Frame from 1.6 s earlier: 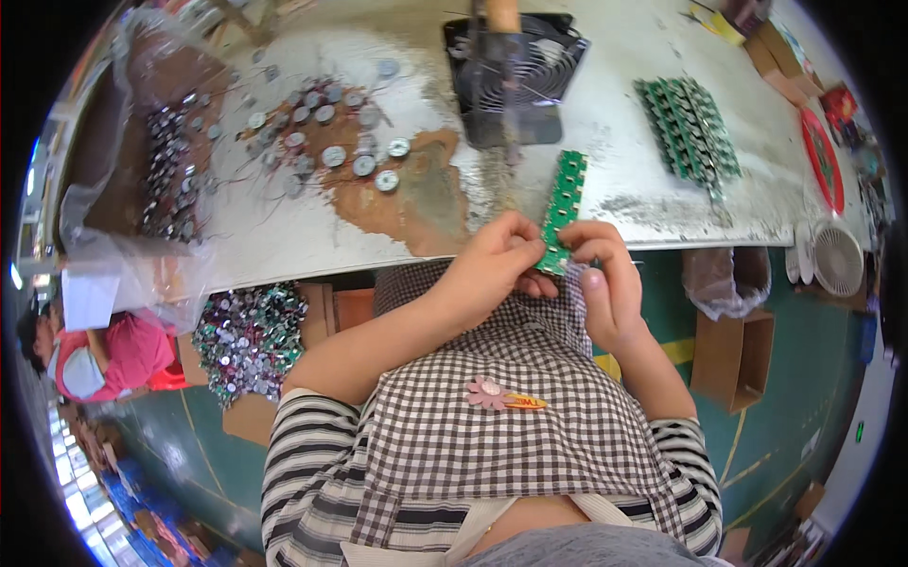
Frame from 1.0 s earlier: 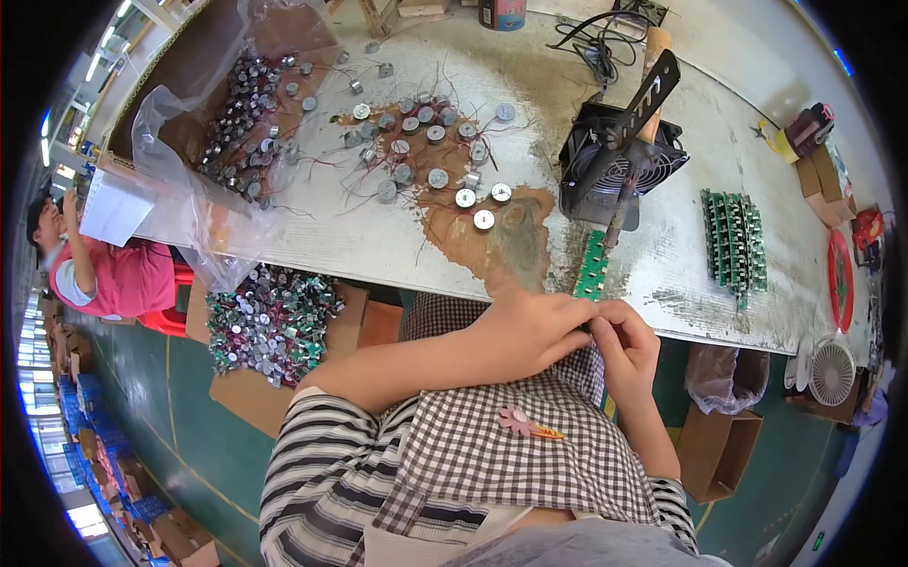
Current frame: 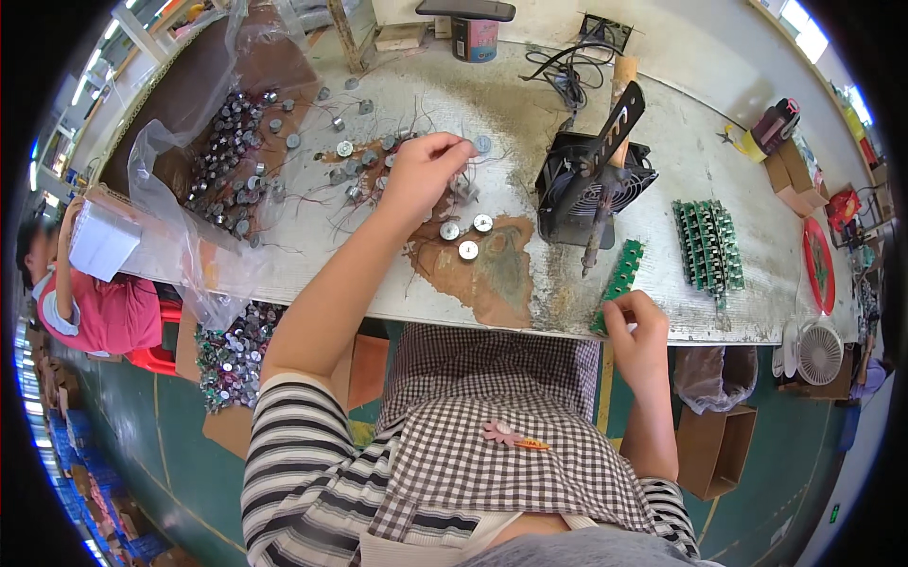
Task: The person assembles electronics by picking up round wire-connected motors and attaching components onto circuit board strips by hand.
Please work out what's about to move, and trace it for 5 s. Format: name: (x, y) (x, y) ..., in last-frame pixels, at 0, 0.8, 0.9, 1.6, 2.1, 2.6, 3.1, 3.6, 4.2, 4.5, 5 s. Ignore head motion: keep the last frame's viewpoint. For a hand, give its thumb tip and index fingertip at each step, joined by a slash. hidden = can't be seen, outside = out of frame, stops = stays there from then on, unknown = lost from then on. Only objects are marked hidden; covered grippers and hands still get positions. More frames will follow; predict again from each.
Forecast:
green circuit board strip: (617, 286) (613, 262) (613, 264) (622, 247) (619, 243) (616, 262) (617, 248) (616, 254) (617, 276) (606, 277) (606, 269)
round wired motor: (461, 186) (505, 346) (509, 342) (523, 334) (522, 334) (520, 343) hidden hidden (537, 249) (518, 231) (518, 231)
round wired motor: (447, 163) (447, 163) (447, 163) (447, 163) (447, 163) (447, 163) (447, 163) (447, 163) (447, 163) (457, 219) (477, 333)
thin solder wire: hidden (591, 308) (591, 307) (594, 290) (592, 287) (593, 307) (590, 290) (587, 296) (591, 293) stops
left hand: (467, 153)/(469, 160) (535, 296)/(534, 300) (544, 297)/(540, 300) (566, 279)/(561, 281) (571, 280)/(564, 277) (562, 291)/(558, 291) (566, 275)/(560, 278) (566, 284)/(559, 287) (546, 252)/(543, 237) (486, 162)/(486, 155) (504, 270)/(504, 268)
right hand: (608, 307)/(615, 312) (590, 310)/(598, 316) (589, 310)/(597, 316) (593, 295)/(605, 301) (593, 293)/(605, 299) (596, 311)/(604, 318) (591, 297)/(602, 301) (589, 304)/(598, 307) (624, 293)/(621, 301) (610, 295)/(608, 302) (599, 298)/(602, 299)

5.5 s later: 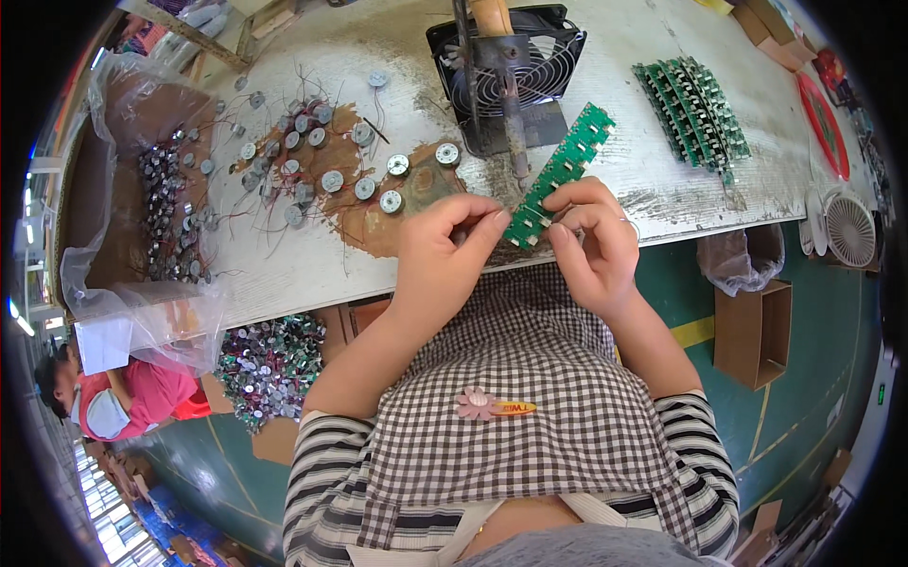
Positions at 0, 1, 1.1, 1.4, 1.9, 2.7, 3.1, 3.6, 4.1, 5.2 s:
round wired motor: (376, 79) (376, 79) (376, 79) (376, 79) (376, 79) (329, 77) (458, 277) hidden hidden hidden
thin solder wire: (548, 223) (544, 217) (544, 218) (538, 208) hidden hidden (545, 199) (549, 217) (535, 203) (536, 217)
left hand: (503, 217)/(496, 219) (511, 205)/(504, 208) (511, 204)/(504, 206) (509, 195)/(502, 197) (504, 195)/(497, 182) (330, 72)/(334, 67) (465, 225)/(465, 224) (500, 209)/(494, 207) (512, 205)/(504, 204) (512, 208)/(502, 212)
right hand: (552, 228)/(565, 227) (550, 230)/(560, 230) (549, 229)/(560, 229) (547, 216)/(557, 216) (588, 196)/(588, 200) (576, 199)/(580, 206) (553, 206)/(560, 205) (552, 221)/(565, 220) (545, 212)/(555, 211) (544, 223)/(553, 223)

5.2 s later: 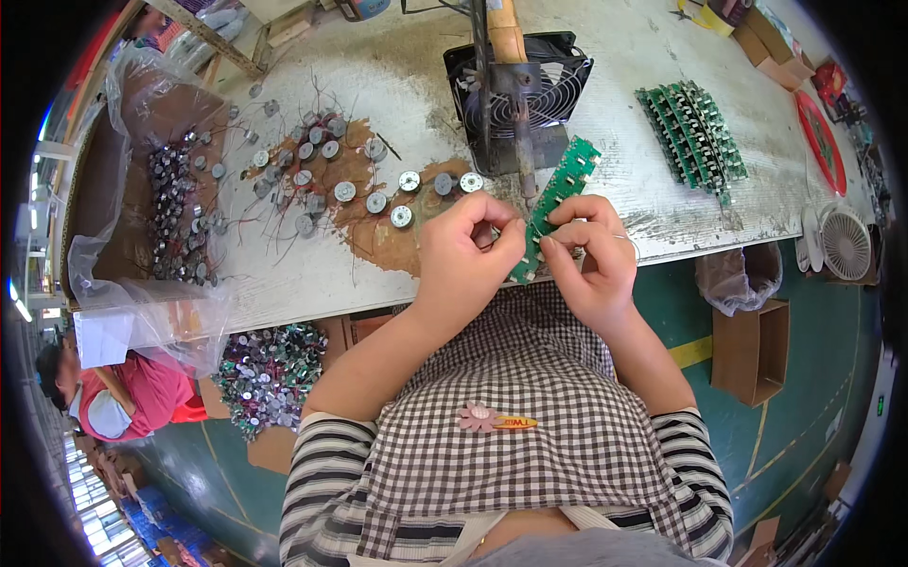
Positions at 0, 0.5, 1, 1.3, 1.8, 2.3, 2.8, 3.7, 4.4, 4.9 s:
green circuit board strip: (552, 208) (549, 211) (548, 220) (547, 220) (541, 216) (543, 221) (542, 209) (541, 221) (536, 225) (541, 230)
round wired motor: (345, 191) (345, 191) (384, 229) (410, 253) (456, 296) hidden hidden hidden hidden hidden
thin solder wire: (541, 235) (542, 233) (545, 227) (546, 224) (549, 219) (543, 235) (538, 219) (540, 223) (539, 224) hidden
left hand: (518, 226)/(508, 229) (515, 228)/(506, 230) (361, 142)/(348, 151) (370, 150)/(364, 149) (482, 242)/(489, 240) (509, 234)/(499, 229) (518, 220)/(510, 220) (521, 219)/(512, 220) (515, 226)/(508, 225) (342, 126)/(335, 122)
right hand: (548, 241)/(557, 241) (545, 239)/(555, 238) (581, 212)/(582, 215) (578, 211)/(579, 214) (552, 228)/(558, 225) (548, 240)/(556, 237) (546, 229)/(555, 225) (547, 229)/(556, 228) (545, 231)/(556, 228) (588, 203)/(590, 204)

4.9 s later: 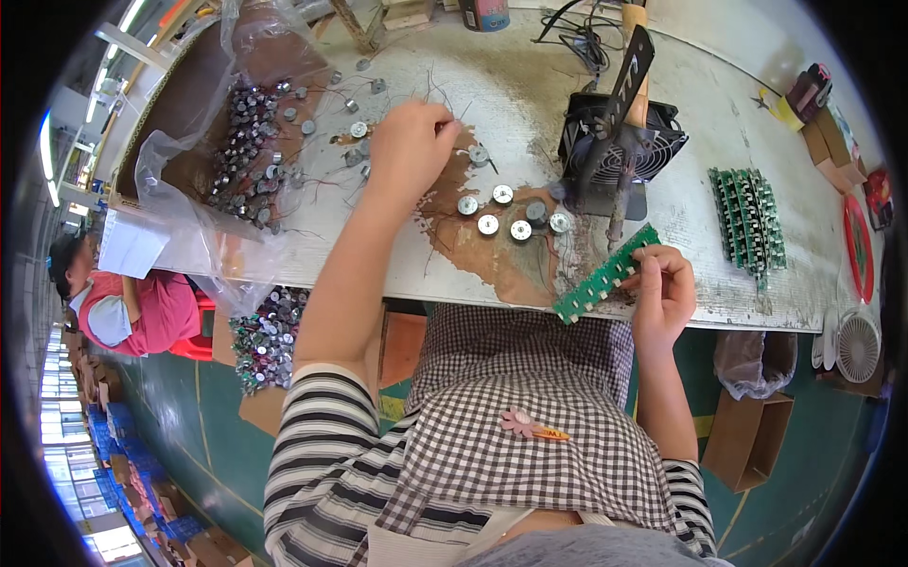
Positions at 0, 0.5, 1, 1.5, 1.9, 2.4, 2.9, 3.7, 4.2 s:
round wired motor: (478, 155) (478, 155) (487, 220) (497, 309) hidden hidden hidden hidden hidden
thin solder wire: hidden hidden hidden hidden (614, 284) (612, 273) (610, 263) (614, 272) (611, 262)
left hand: (453, 127)/(446, 121) (455, 152)/(448, 150) (467, 152)/(464, 149) (520, 267)/(520, 269) (575, 269)/(570, 271) (593, 260)/(590, 259) (592, 251)/(587, 256) (590, 261)/(587, 260) (595, 253)/(587, 254)
right hand: (652, 261)/(653, 262) (646, 262)/(645, 263) (643, 260)/(642, 266) (625, 273)/(631, 274) (613, 284)/(626, 287) (615, 282)/(623, 283) (613, 272)/(622, 273) (616, 278)/(625, 279) (617, 271)/(623, 269)

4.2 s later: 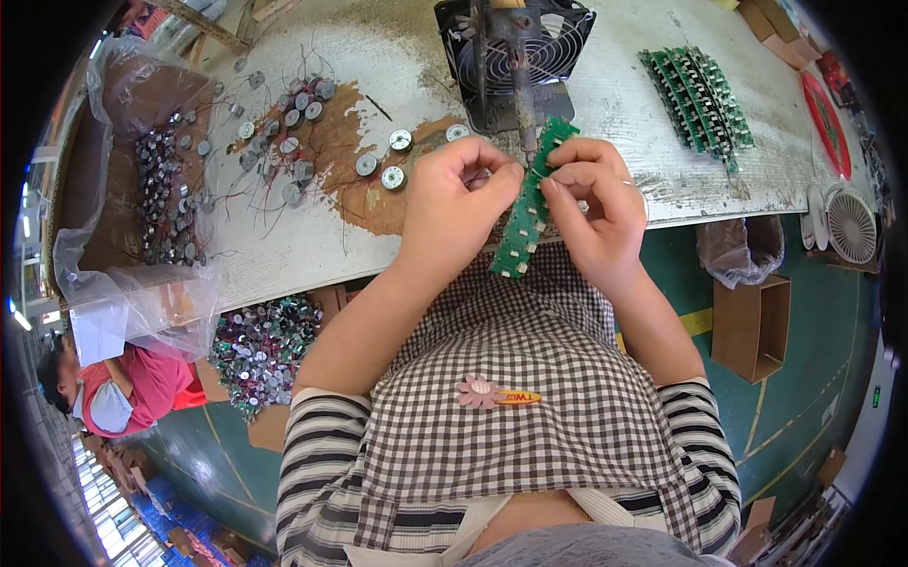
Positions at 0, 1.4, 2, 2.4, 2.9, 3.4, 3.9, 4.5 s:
green circuit board strip: (531, 197) (530, 218) (528, 215) (529, 214) (514, 227) (521, 217) (527, 211) (519, 227)
thin solder wire: (542, 177) hidden hidden hidden (544, 190) (547, 187) (546, 173) (543, 199)
left hand: (518, 172)/(511, 175) (297, 145)/(299, 133) (324, 150)/(330, 139) (290, 109)/(291, 91) (497, 196)/(490, 197) (511, 190)/(501, 183) (517, 182)/(510, 179) (511, 200)/(505, 196)
right hand: (552, 186)/(558, 182) (579, 173)/(583, 176) (576, 170)/(578, 175) (563, 179)/(577, 185) (544, 200)/(551, 198) (556, 197)/(560, 197) (551, 186)/(560, 182) (547, 206)/(556, 201)

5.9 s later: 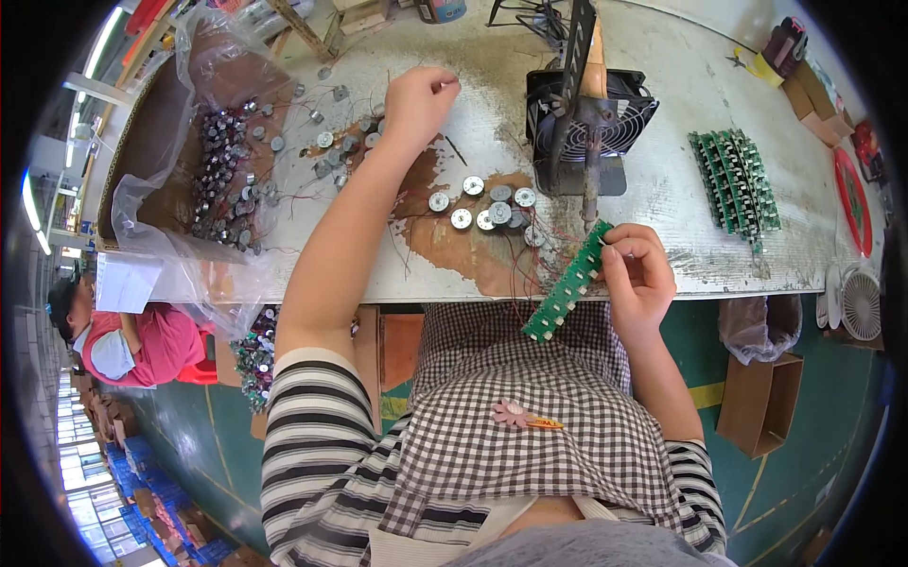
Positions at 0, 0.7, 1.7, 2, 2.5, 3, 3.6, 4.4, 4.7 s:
green circuit board strip: (569, 281) (556, 287) (564, 285) (560, 291) (562, 287) (568, 293) (508, 301) (441, 263) (433, 260)
left hand: (456, 94)/(445, 83) (526, 235)/(531, 227) (575, 238)/(569, 235) (576, 247)/(569, 246) (575, 236)/(570, 236) (509, 248)/(527, 209) (461, 259)/(480, 250) (411, 257)/(423, 252) (416, 262)/(441, 267)
right hand: (607, 251)/(613, 251) (594, 260)/(598, 258) (598, 252)/(606, 252) (601, 263)/(611, 265) (596, 251)/(607, 250) (610, 259)/(624, 258) (529, 305)/(523, 285) (470, 272)/(470, 268) (463, 266)/(469, 267)

